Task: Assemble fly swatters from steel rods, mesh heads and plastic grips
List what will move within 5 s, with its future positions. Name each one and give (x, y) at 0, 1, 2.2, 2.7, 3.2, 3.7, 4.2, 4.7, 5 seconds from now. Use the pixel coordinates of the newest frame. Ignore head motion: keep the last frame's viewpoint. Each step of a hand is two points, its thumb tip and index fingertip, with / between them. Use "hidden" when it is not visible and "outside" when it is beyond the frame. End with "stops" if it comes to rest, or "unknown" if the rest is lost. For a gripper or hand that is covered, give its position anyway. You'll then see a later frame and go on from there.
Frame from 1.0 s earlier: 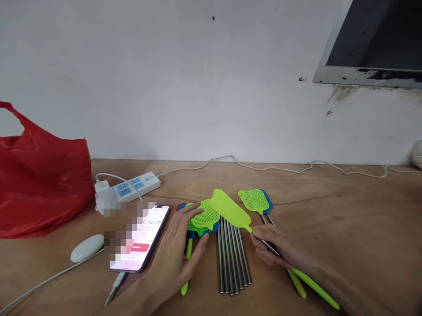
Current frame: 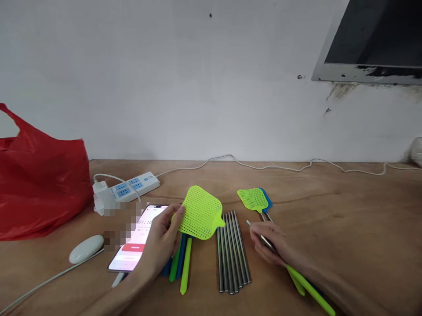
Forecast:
lime green mesh swatter head: (200, 213) (213, 209) (203, 212) stops
telescopic steel rod: (265, 241) (267, 234) (275, 227) (272, 225) (256, 222) (250, 227) (249, 226) (246, 236) (239, 245)
lime green plastic grip: (310, 290) (297, 286) (296, 281) (272, 280) (218, 236) (217, 245) (217, 247) (209, 245) (212, 248)
left hand: (189, 209)/(189, 216) (205, 228)/(209, 222) (203, 233)/(209, 220) (206, 239)/(209, 244) (212, 245)/(210, 243) (212, 250)/(211, 257) (215, 248)/(205, 268) (213, 249)/(208, 247) (214, 249)/(204, 259)
right hand: (250, 222)/(258, 248) (252, 213)/(239, 224) (265, 204)/(266, 224) (267, 204)/(256, 220) (257, 215)/(249, 222) (249, 226)/(244, 227) (250, 224)/(244, 226) (241, 238)/(240, 238) (241, 246)/(232, 251)

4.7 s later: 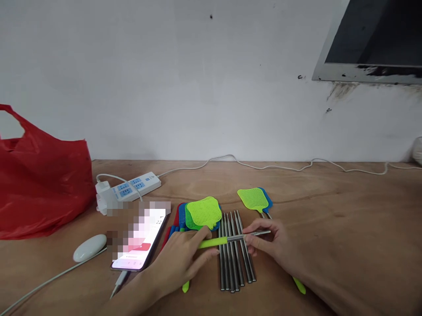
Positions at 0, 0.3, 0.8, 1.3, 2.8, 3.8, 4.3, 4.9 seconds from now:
telescopic steel rod: (248, 235) (241, 243) (241, 242) (244, 240) (250, 210) (253, 212) (231, 236) (232, 228)
lime green plastic grip: (211, 243) (215, 247) (218, 249) (216, 246) (201, 251) (201, 265) stops
left hand: (215, 248)/(210, 246) (216, 247)/(206, 258) (216, 250)/(207, 265) (218, 249)/(207, 256) (207, 236)/(203, 236) (201, 232)/(203, 231) (211, 245)/(212, 253) (206, 240)/(203, 254)
right hand: (243, 237)/(242, 237) (243, 245)/(234, 250) (248, 239)/(240, 248) (245, 242)/(239, 242) (251, 216)/(246, 218) (260, 211)/(259, 213) (249, 229)/(239, 232) (261, 215)/(261, 216)

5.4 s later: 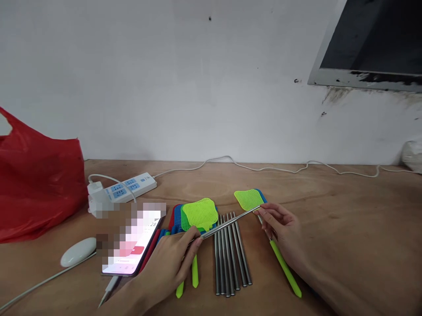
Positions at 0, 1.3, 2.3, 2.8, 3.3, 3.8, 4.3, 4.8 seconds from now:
telescopic steel rod: (226, 225) (217, 227) (217, 229) (228, 237) (272, 248) (242, 240) stops
left hand: (199, 240)/(199, 248) (199, 242)/(196, 254) (201, 242)/(199, 250) (206, 250)/(203, 260) (210, 261)/(208, 270) (212, 265)/(219, 270) (212, 266)/(219, 269) (210, 262)/(211, 269)
right hand: (261, 210)/(261, 207) (245, 244)/(240, 217) (243, 250)/(237, 220) (244, 229)/(236, 231) (262, 204)/(260, 211) (247, 229)/(244, 224) (255, 222)/(252, 223) (261, 224)/(266, 231)

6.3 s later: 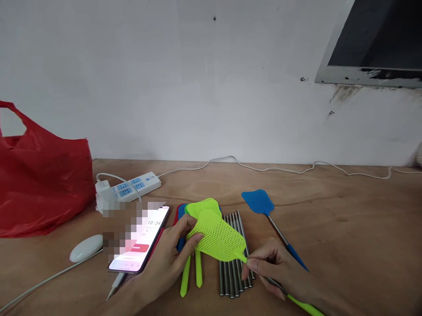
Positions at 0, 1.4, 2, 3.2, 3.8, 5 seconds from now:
lime green mesh swatter head: (216, 237) (209, 237) (215, 240) (197, 207) (194, 217) (193, 217)
telescopic steel rod: (269, 279) (261, 265) (267, 246) (267, 242) (268, 244) (246, 230)
lime green plastic grip: (306, 306) (318, 314) (298, 294) (305, 291) (307, 292) (209, 240)
left hand: (201, 232)/(198, 239) (196, 221)/(195, 216) (205, 227)/(202, 232) (190, 212)/(190, 205) (183, 219)/(187, 210) (210, 250)/(211, 240)
right hand: (245, 260)/(242, 288) (243, 261)/(268, 280) (255, 224)/(256, 243) (253, 222)/(246, 235) (253, 223)/(250, 239) (256, 225)/(245, 229)

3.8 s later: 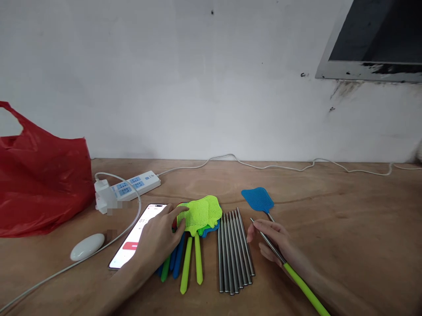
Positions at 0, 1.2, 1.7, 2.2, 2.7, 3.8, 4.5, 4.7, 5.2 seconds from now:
telescopic steel rod: (268, 241) (245, 228) (249, 235) (251, 236) (241, 255) (248, 214) (249, 216) (248, 218) (239, 227)
lime green plastic grip: (306, 290) (208, 238) (213, 247) (216, 244) (220, 255) (184, 260) (190, 253) (186, 261) (183, 279)
left hand: (183, 218)/(187, 208) (209, 248)/(211, 238) (211, 252)/(211, 254) (212, 246)/(211, 253) (213, 259)/(212, 268) (188, 246)/(172, 272) (197, 248)/(178, 266) (188, 251)/(177, 270) (201, 228)/(200, 222)
right hand: (252, 220)/(250, 237) (255, 223)/(244, 226) (250, 231)/(244, 233) (253, 231)/(248, 233) (240, 256)/(246, 269) (250, 219)/(251, 230) (255, 215)/(257, 221) (254, 218)/(257, 225) (254, 225)/(252, 228)

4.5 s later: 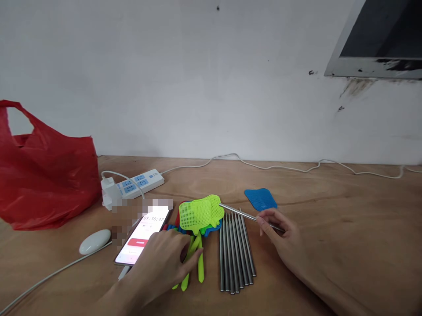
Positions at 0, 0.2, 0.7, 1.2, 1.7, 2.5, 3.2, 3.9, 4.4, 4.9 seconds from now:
telescopic steel rod: (251, 218) (250, 220) (241, 228) (238, 237) (234, 244) (237, 236) (233, 238) (228, 225) (225, 225) (224, 230)
lime green plastic grip: (192, 252) (188, 259) (185, 278) (185, 278) (185, 278) (185, 278) (185, 278) (185, 278) (185, 278) hidden
left hand: (199, 247)/(180, 264) (190, 249)/(179, 267) (203, 228)/(202, 222) (220, 244)/(213, 252) (220, 247)/(210, 254) (216, 240)/(205, 251) (215, 244)/(203, 253) (207, 235)/(200, 247) (207, 234)/(200, 247) (211, 240)/(204, 250)
right hand: (257, 217)/(259, 223) (256, 220)/(259, 227) (256, 227)/(254, 230) (248, 236)/(247, 235) (251, 240)/(254, 253) (261, 231)/(259, 239) (255, 234)/(254, 243) (263, 213)/(261, 212) (258, 227)/(248, 212) (258, 228)/(248, 220)

